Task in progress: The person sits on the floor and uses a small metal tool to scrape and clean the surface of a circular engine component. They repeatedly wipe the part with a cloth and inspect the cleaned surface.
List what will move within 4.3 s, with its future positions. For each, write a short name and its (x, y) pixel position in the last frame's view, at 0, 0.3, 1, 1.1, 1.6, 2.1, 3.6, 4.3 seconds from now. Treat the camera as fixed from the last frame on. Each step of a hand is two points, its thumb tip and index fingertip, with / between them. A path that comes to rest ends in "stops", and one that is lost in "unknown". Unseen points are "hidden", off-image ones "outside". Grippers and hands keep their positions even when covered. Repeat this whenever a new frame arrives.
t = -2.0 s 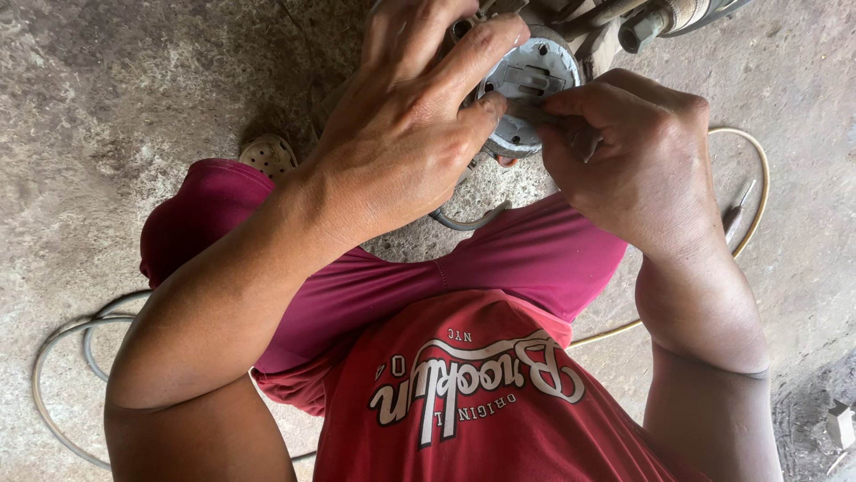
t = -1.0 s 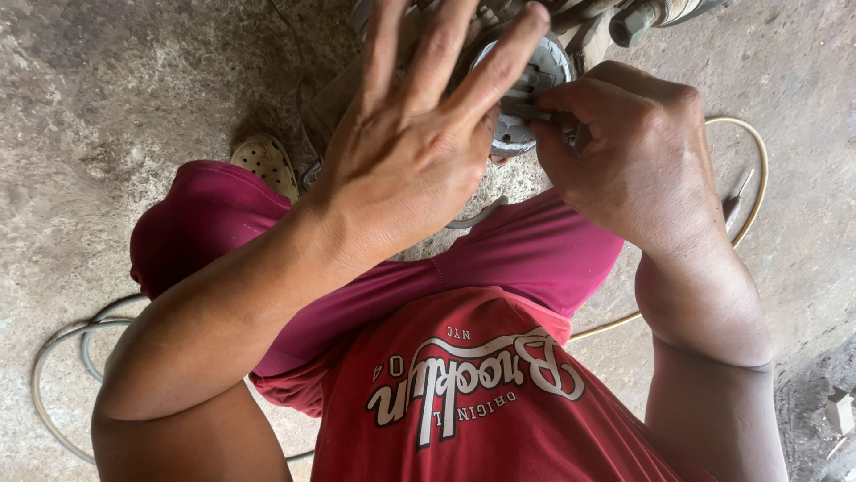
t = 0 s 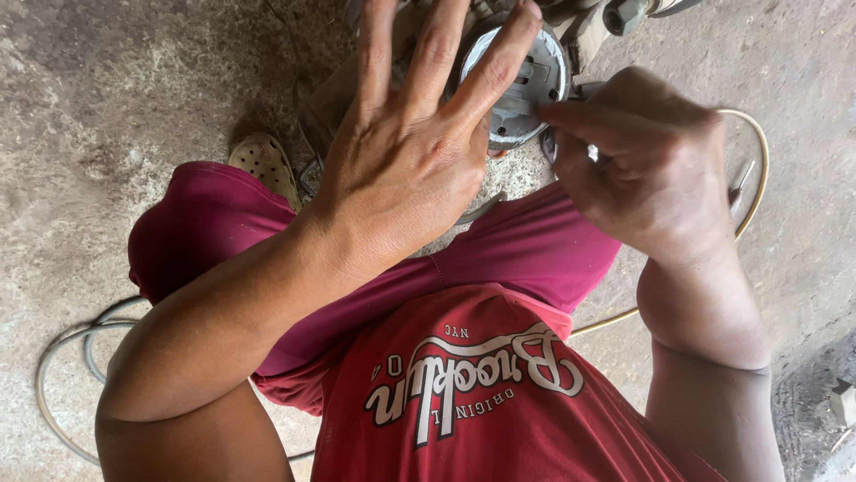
left hand: (452, 118)/(500, 38) (453, 116)/(493, 36) (463, 109)/(512, 30) (465, 111)/(502, 41) (466, 114)/(470, 89) (450, 126)/(454, 105) (468, 107)/(493, 29) (468, 115)/(495, 43)
right hand: (572, 119)/(544, 105) (560, 131)/(536, 106) (555, 132)/(535, 111) (552, 135)/(532, 111) (555, 138)/(532, 111) (551, 135)/(525, 113) (549, 133)/(527, 110) (557, 129)/(538, 113)

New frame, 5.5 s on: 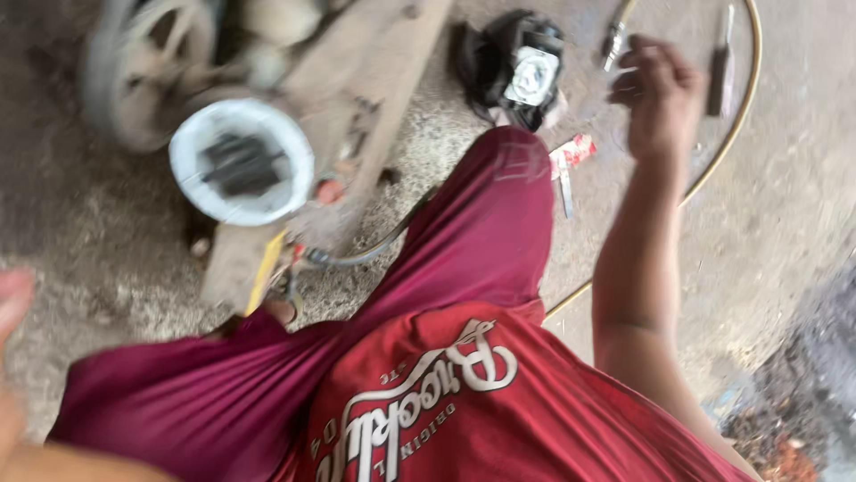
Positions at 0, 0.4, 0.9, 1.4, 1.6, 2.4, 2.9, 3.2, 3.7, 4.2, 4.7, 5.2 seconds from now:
finned compressor cylinder head: (531, 76) (531, 76) (518, 71) (520, 67) (520, 65) (615, 62) (541, 195) (479, 227) (462, 250) (451, 307) (433, 321) (324, 388)
left hand: (75, 321)/(63, 286) (293, 398)/(316, 354) (428, 300)/(440, 269) (419, 294)/(431, 262) (425, 283)/(437, 254) (457, 152)/(455, 120) (402, 172)/(433, 158) (361, 217)/(412, 196) (366, 276)/(413, 240) (339, 229)/(429, 246) (384, 276)/(439, 252) (332, 368)/(378, 239)
right hand: (648, 47)/(634, 36) (550, 97)/(535, 94) (520, 91)/(518, 77) (521, 71)/(508, 66) (519, 69)/(507, 61) (604, 100)/(576, 74) (545, 185)/(482, 162) (527, 182)/(458, 176) (518, 175)/(439, 215) (464, 211)/(433, 229) (386, 216)/(412, 229) (497, 171)/(404, 117)

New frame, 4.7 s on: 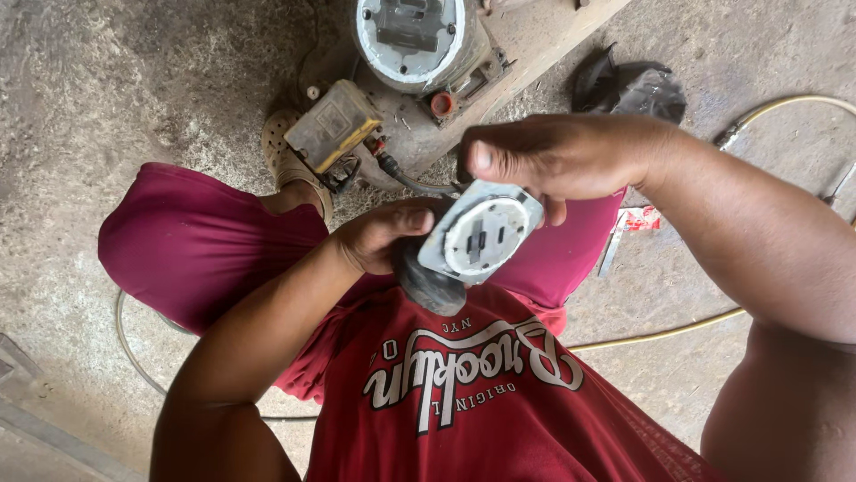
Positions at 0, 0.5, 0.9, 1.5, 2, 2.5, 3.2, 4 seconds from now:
finned compressor cylinder head: (477, 236) (409, 206) (366, 180) (305, 173) (306, 184) (292, 143) (280, 154) (300, 83)
left hand: (427, 215)/(479, 227) (349, 256)/(442, 176) (323, 235)/(395, 117) (263, 254)/(311, 65) (275, 269)/(314, 73) (291, 245)/(275, 40) (271, 241)/(285, 63) (331, 190)/outside
right hand: (464, 155)/(469, 192) (598, 144)/(529, 77) (522, 182)/(487, 125) (450, 214)/(393, 182) (393, 231)/(332, 198) (392, 183)/(341, 132) (380, 202)/(323, 144) (384, 173)/(340, 93)

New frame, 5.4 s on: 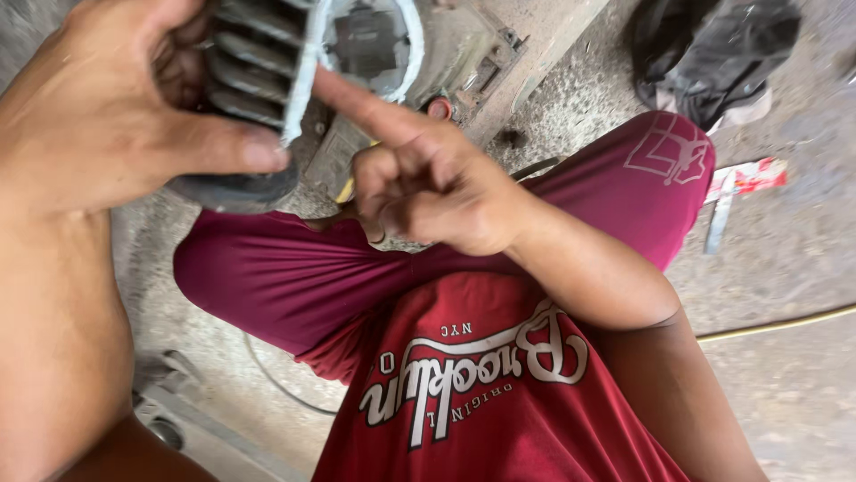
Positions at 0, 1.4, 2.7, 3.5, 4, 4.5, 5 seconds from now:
finned compressor cylinder head: (261, 74) (214, 70) (197, 77) (269, 71) (345, 79) (336, 66) (327, 52)
left hand: (289, 157)/(290, 14) (250, 183)/outside (229, 185)/(189, 10) (308, 170)/outside (368, 150)/(302, 33) unknown
right hand: (415, 224)/(334, 86) (364, 240)/(292, 95) (370, 243)/(284, 99) (394, 227)/(333, 102) (470, 197)/(414, 70) (461, 197)/(394, 68) (457, 196)/(402, 76)

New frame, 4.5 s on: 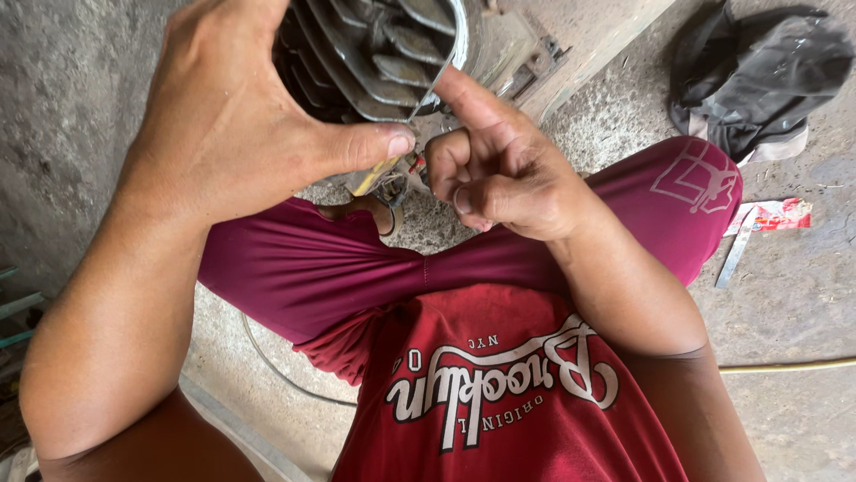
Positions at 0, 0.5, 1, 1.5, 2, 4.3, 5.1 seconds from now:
finned compressor cylinder head: (371, 59) (363, 44) (361, 46) (258, 208) (236, 256) hidden hidden
right hand: (479, 205)/(427, 65) (475, 202)/(434, 74) (466, 203)/(425, 76) (346, 329)/(269, 205) (788, 221)/(799, 167) unknown

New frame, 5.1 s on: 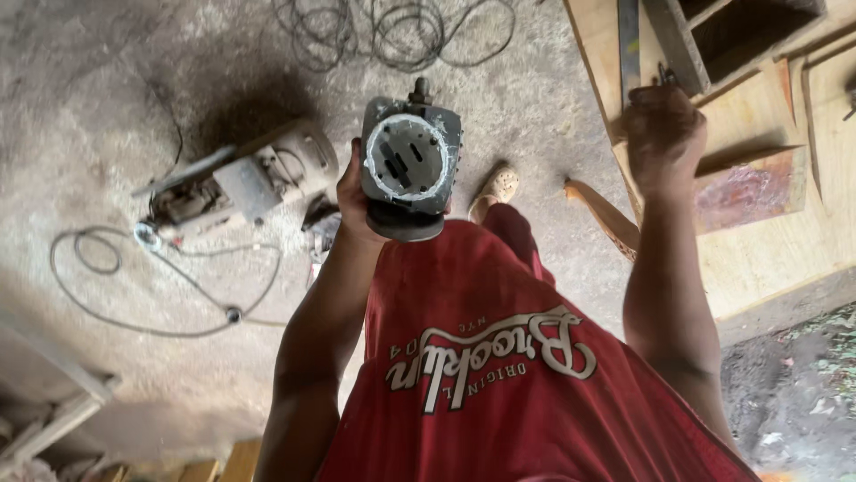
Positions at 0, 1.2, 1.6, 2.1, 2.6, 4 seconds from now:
finned compressor cylinder head: (408, 161) (395, 225) (335, 238) (307, 241) (301, 257) (341, 274)
long dark bolt: hidden (457, 222) (401, 232) (405, 253) (393, 277) (415, 269)
left hand: (351, 142)/(407, 138) (337, 177)/(419, 180) (312, 211)/(383, 210) (317, 229)/(355, 252) (320, 233)/(353, 267) (310, 227)/(384, 222)
right hand: (630, 102)/(628, 104) (465, 229)/(475, 214) (415, 252)/(412, 244) (416, 268)/(414, 268) (398, 298)/(407, 281) (446, 278)/(445, 261)

